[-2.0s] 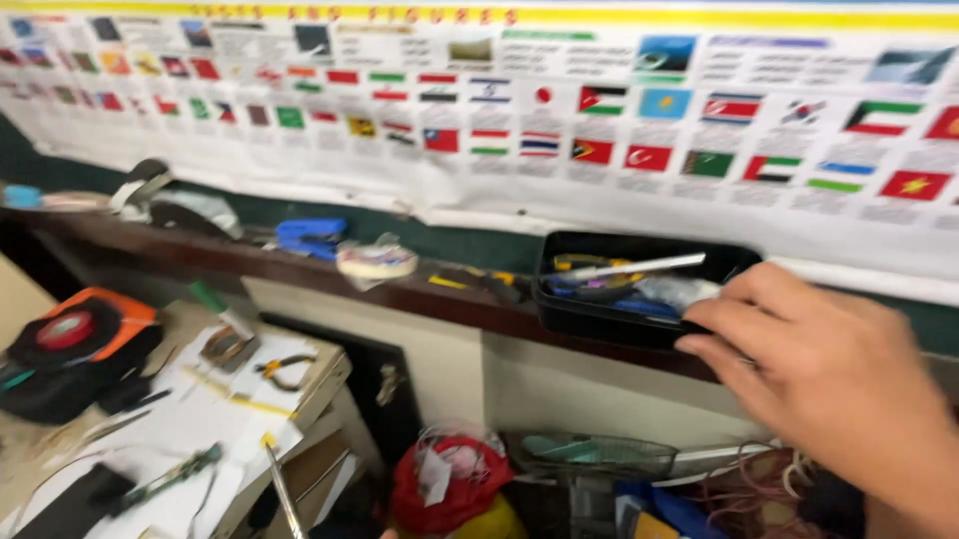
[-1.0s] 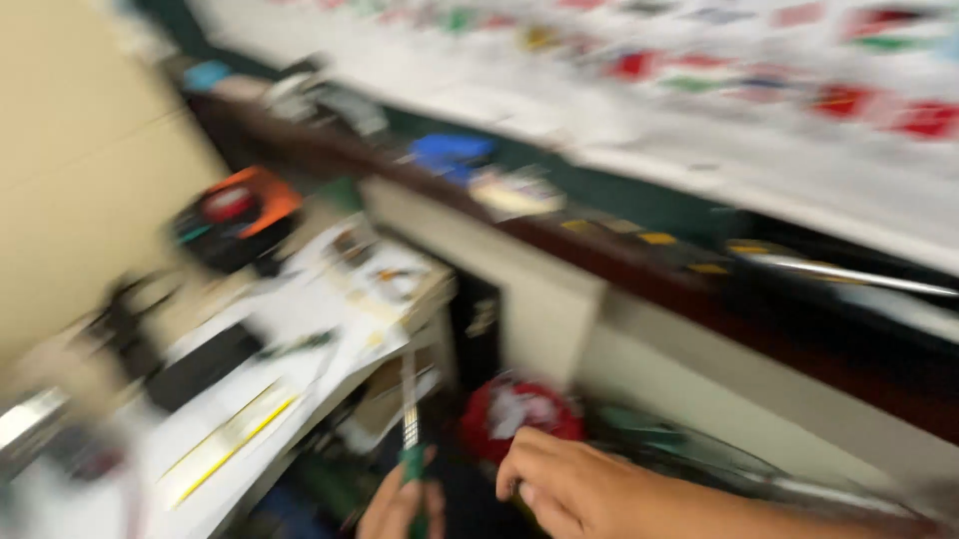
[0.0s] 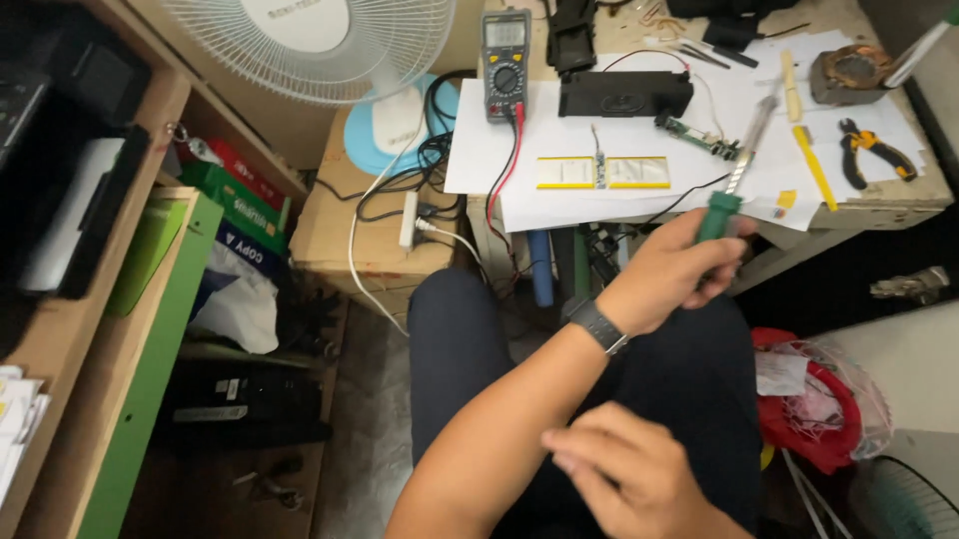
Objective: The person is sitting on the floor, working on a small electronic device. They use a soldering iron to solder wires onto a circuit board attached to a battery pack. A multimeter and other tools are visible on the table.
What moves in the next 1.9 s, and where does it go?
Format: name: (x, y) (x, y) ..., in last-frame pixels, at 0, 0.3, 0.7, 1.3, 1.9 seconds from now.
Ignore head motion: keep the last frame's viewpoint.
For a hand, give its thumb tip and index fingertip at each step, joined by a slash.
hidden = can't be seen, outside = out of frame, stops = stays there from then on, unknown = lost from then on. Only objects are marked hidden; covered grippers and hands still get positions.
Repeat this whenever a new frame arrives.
green-handled soldering iron: (727, 198) (746, 189) (703, 205) (621, 275) (610, 272)
left hand: (737, 246)/(752, 232) (755, 241)/(768, 233) (722, 253)/(713, 256) (643, 296)/(655, 266) (629, 286)/(638, 281)
right hand: (570, 449)/(547, 436) (507, 532)/(473, 465) (564, 518)/(562, 527) (634, 357)/(641, 325) (613, 392)/(608, 382)

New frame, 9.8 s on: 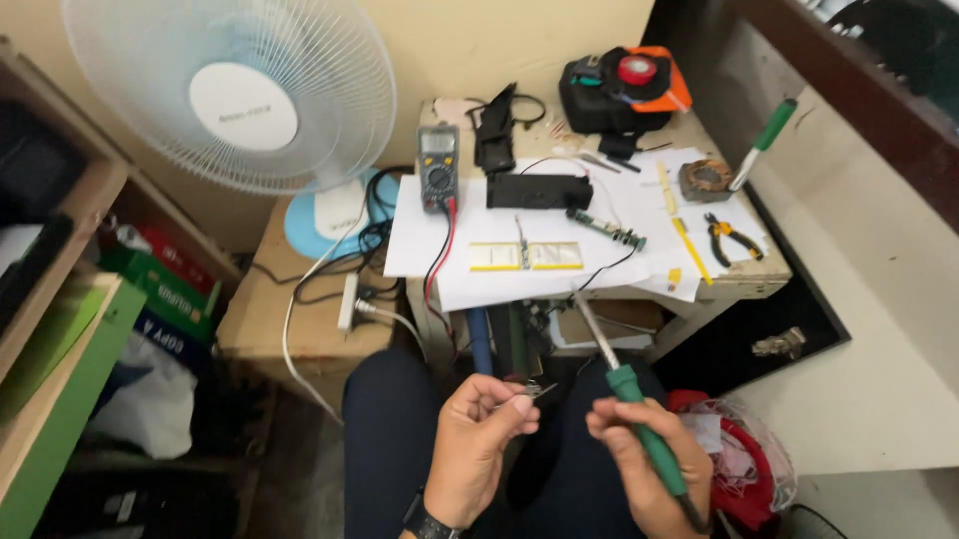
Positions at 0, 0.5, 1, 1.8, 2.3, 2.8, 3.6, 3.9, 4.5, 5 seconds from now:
green-handled soldering iron: (622, 380) (581, 413) (583, 414) (653, 425) (651, 437) stops
small coil of solder wire: (527, 392) (536, 453) (538, 460) (473, 387) (469, 398) (476, 397) stops
left hand: (526, 399)/(513, 401) (535, 453)/(542, 428) (543, 462)/(536, 471) (486, 385)/(487, 395) (489, 383)/(494, 398) (501, 378)/(505, 388) stops
right hand: (612, 433)/(613, 413) (563, 463)/(571, 452) (570, 463)/(575, 453) (701, 443)/(674, 413) (677, 470)/(672, 431) (677, 471)/(671, 431) (674, 467)/(667, 428) (665, 464)/(665, 429) stops

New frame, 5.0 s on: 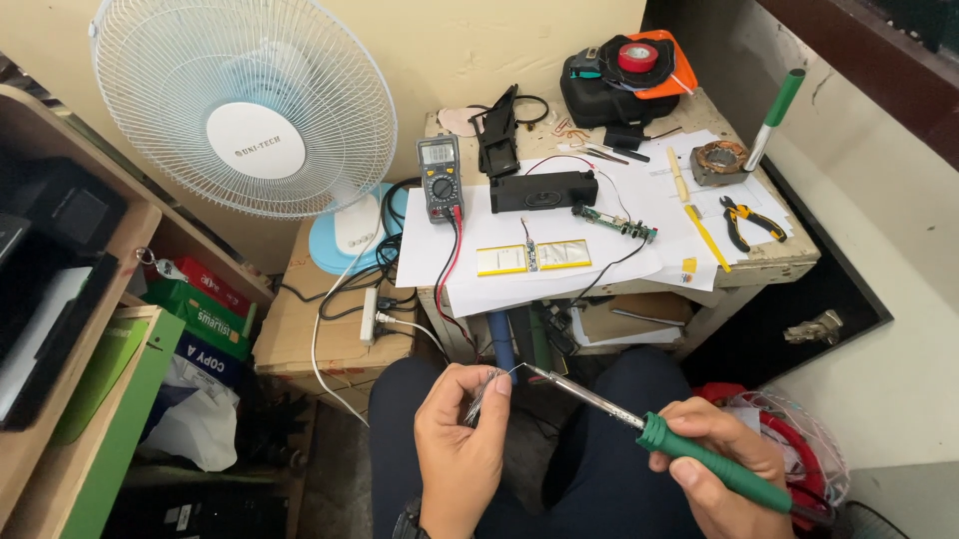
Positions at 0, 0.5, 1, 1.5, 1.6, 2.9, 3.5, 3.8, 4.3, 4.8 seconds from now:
green-handled soldering iron: (652, 433) (657, 419) (691, 264) (656, 212) (639, 214) (609, 234) stops
small coil of solder wire: (479, 395) (485, 387) (507, 274) (504, 221) (486, 219) (493, 226) stops
left hand: (502, 378)/(508, 388) (505, 372)/(511, 382) (524, 269)/(524, 274) (516, 215)/(520, 222) (500, 214)/(503, 219) (507, 218)/(510, 224) stops
right hand: (674, 461)/(669, 425) (680, 450)/(675, 408) (737, 288)/(723, 270) (666, 226)/(673, 210) (655, 224)/(663, 213) (631, 224)/(631, 230) stops

